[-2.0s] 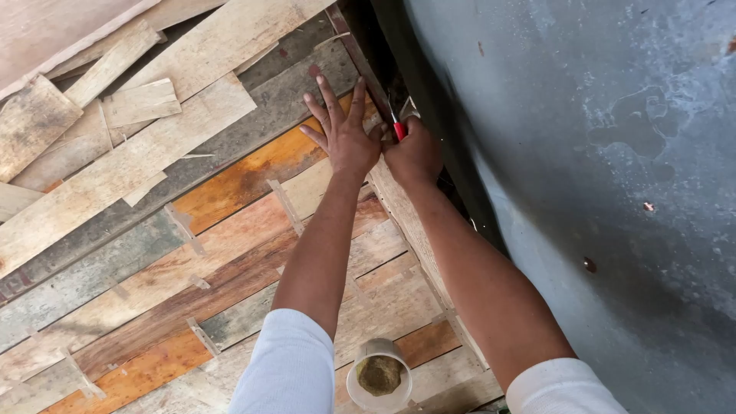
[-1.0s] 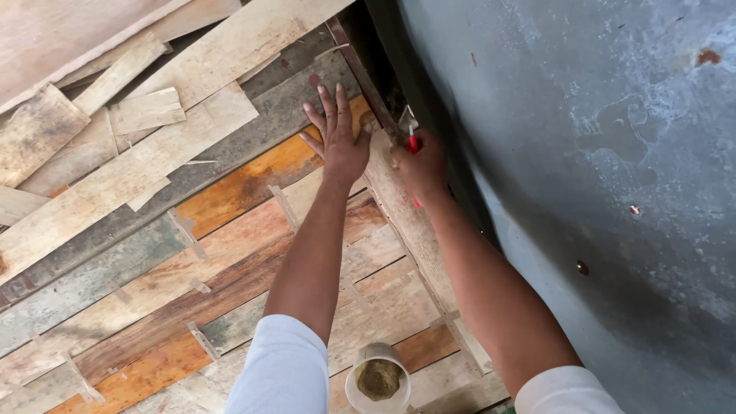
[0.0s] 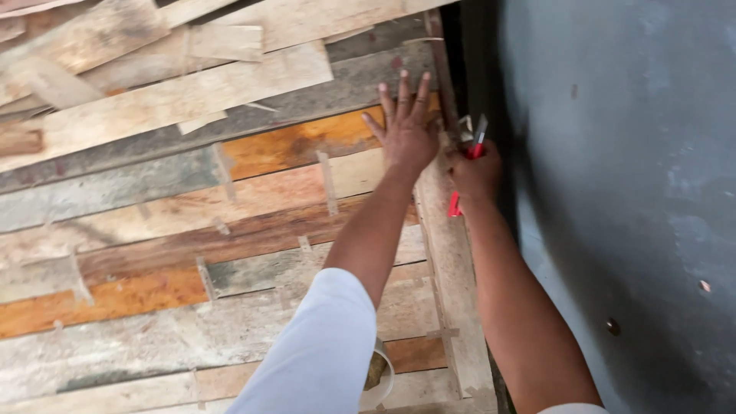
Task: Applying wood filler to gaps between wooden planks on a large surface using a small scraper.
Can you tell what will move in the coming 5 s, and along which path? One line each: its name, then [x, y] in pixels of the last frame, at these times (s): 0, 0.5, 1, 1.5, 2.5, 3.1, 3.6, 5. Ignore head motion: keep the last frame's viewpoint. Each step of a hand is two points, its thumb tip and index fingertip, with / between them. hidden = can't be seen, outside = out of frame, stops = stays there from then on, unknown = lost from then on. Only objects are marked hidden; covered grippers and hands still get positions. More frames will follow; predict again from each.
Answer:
red utility knife: [470, 163] [472, 162] [476, 162] [474, 161] [475, 158] [469, 157] [470, 157] [432, 356]
left hand: [436, 125]/[425, 74] [432, 114]/[422, 74] [299, 170]/[267, 143] [310, 171]/[271, 144] [322, 196]/[293, 163] [330, 202]/[294, 171] [355, 211]/[322, 175] [283, 367]/[252, 338]
right hand: [448, 152]/[462, 152] [445, 146]/[464, 143] [451, 146]/[469, 143] [450, 143]/[466, 141] [451, 143]/[466, 141] [448, 147]/[462, 144] [447, 148]/[463, 143] [403, 338]/[422, 325]

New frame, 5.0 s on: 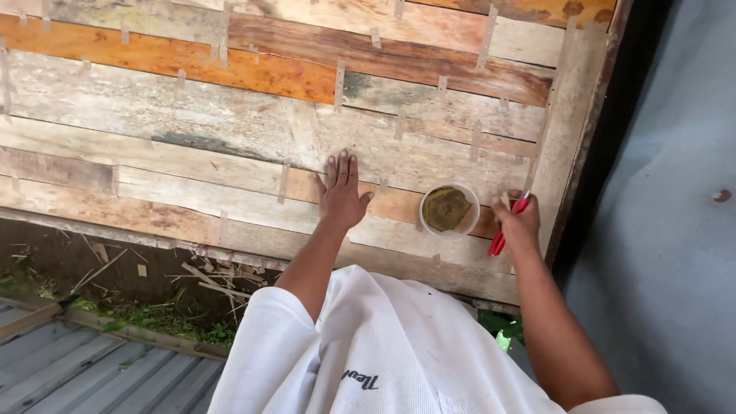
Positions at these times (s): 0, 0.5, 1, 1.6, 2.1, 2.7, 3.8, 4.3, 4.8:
red utility knife: [512, 220] [490, 238] [392, 236] [360, 225] [409, 247] [475, 246] [337, 249] [176, 279] [109, 237]
clear plastic cup with brown contents: [449, 210] [449, 210] [443, 218] [443, 218] [443, 218] [444, 214] [300, 238] [147, 276] [72, 255]
left hand: [371, 192]/[353, 158] [360, 198]/[346, 164] [295, 233]/[270, 195] [286, 236]/[268, 196] [289, 241]/[283, 217] [387, 232]/[378, 205] [280, 249]/[278, 245] [126, 293]/[127, 290] [40, 276]/[41, 276]
right hand: [494, 197]/[511, 194] [482, 205]/[494, 210] [367, 245]/[389, 204] [335, 239]/[363, 196] [391, 236]/[399, 216] [462, 221]/[474, 219] [314, 235]/[323, 233] [150, 265]/[160, 262] [82, 228]/[92, 214]

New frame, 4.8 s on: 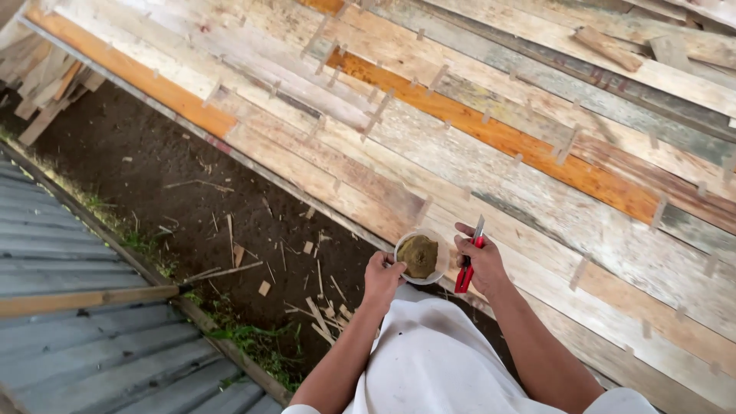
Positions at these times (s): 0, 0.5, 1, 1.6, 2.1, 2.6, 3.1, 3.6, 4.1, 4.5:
red utility knife: [471, 254] [436, 191] [437, 161] [459, 48] [491, 33] [496, 24] [501, 22] [464, 40] [462, 44] outside
clear plastic cup with brown contents: [421, 256] [394, 189] [411, 142] [446, 28] [482, 18] [488, 9] stops
left hand: [403, 264]/[395, 264] [377, 188]/[371, 187] [393, 131]/[389, 131] [434, 2]/[430, 15] outside/[463, 8] outside outside [449, 35]/[450, 34] [387, 47]/[388, 49] [396, 42]/[396, 40]
right hand: [455, 239]/[458, 230] [420, 180]/[424, 177] [427, 145]/[433, 146] [455, 28]/[459, 36] [489, 19]/[490, 22] [495, 8]/[498, 10] [498, 5]/[502, 8] [450, 33]/[456, 32] [453, 34]/[457, 35] outside

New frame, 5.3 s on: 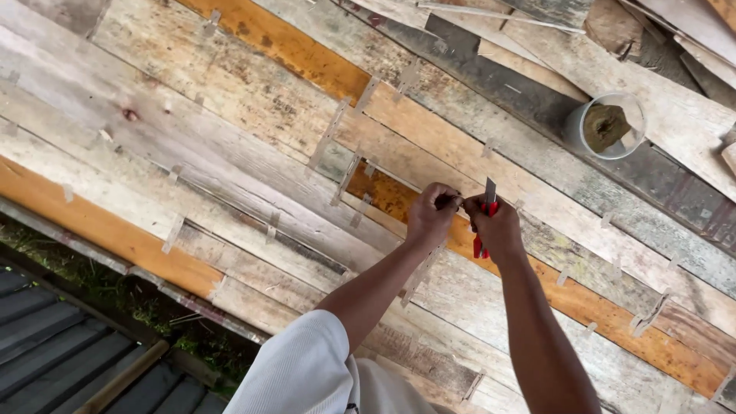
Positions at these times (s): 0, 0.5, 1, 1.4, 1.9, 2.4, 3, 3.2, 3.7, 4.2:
red utility knife: [486, 216] [449, 327] [393, 354] [398, 352] [394, 359] [399, 376] [399, 383] [399, 386] [398, 385] [392, 380]
left hand: [457, 198]/[456, 194] [354, 277]/[340, 242] [323, 303]/[308, 261] [328, 300]/[321, 257] [328, 292]/[322, 252] [348, 276]/[356, 244] [348, 272]/[351, 237] [351, 290]/[353, 247] [344, 309]/[350, 264] [345, 317]/[349, 273]
right hand: [463, 206]/[466, 206] [432, 318]/[442, 293] [377, 358]/[385, 350] [384, 354]/[388, 350] [381, 358]/[384, 355] [383, 373]/[386, 370] [384, 379]/[386, 383] [384, 381]/[386, 383] stops

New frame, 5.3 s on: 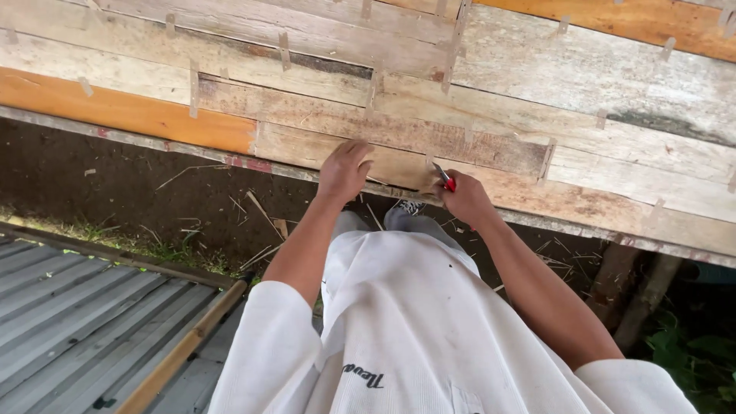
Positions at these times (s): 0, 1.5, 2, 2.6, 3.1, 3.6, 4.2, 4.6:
red utility knife: [449, 183] [367, 150] [362, 154] [413, 204] [478, 199] [553, 198] [653, 154] outside
left hand: [371, 164]/[372, 149] [311, 79]/[304, 66] [319, 56]/[315, 55] [300, 150]/[297, 140] [391, 175]/[397, 130] [422, 174]/[424, 126] [537, 130]/[543, 82] [575, 109]/[577, 38]
right hand: [434, 192]/[436, 188] [350, 135]/[353, 135] [349, 135]/[352, 137] [416, 181]/[417, 184] [464, 190]/[493, 172] [535, 192]/[585, 167] [639, 134]/[709, 134] outside

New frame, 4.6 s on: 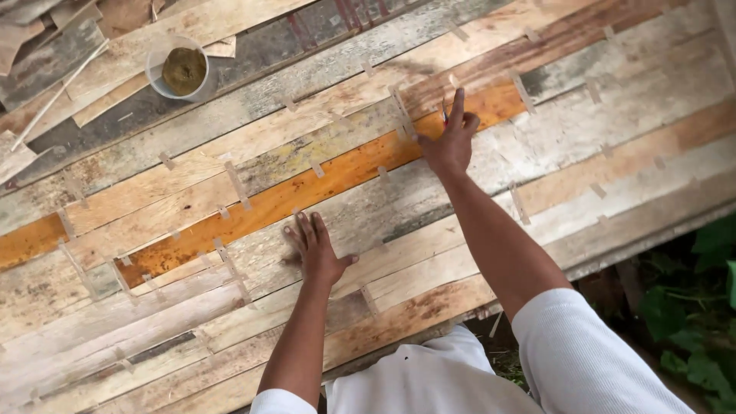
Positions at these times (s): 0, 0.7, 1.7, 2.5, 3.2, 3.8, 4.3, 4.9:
red utility knife: [446, 121] [429, 105] [425, 96] [456, 94] [485, 45] [496, 89] [506, 104] [505, 135]
right hand: [418, 139]/[463, 93] [416, 134]/[438, 67] [402, 130]/[435, 65] [441, 109]/[472, 51] [457, 57]/[506, 15] [470, 102]/[516, 64] [472, 124]/[521, 84] [473, 157]/[523, 104]

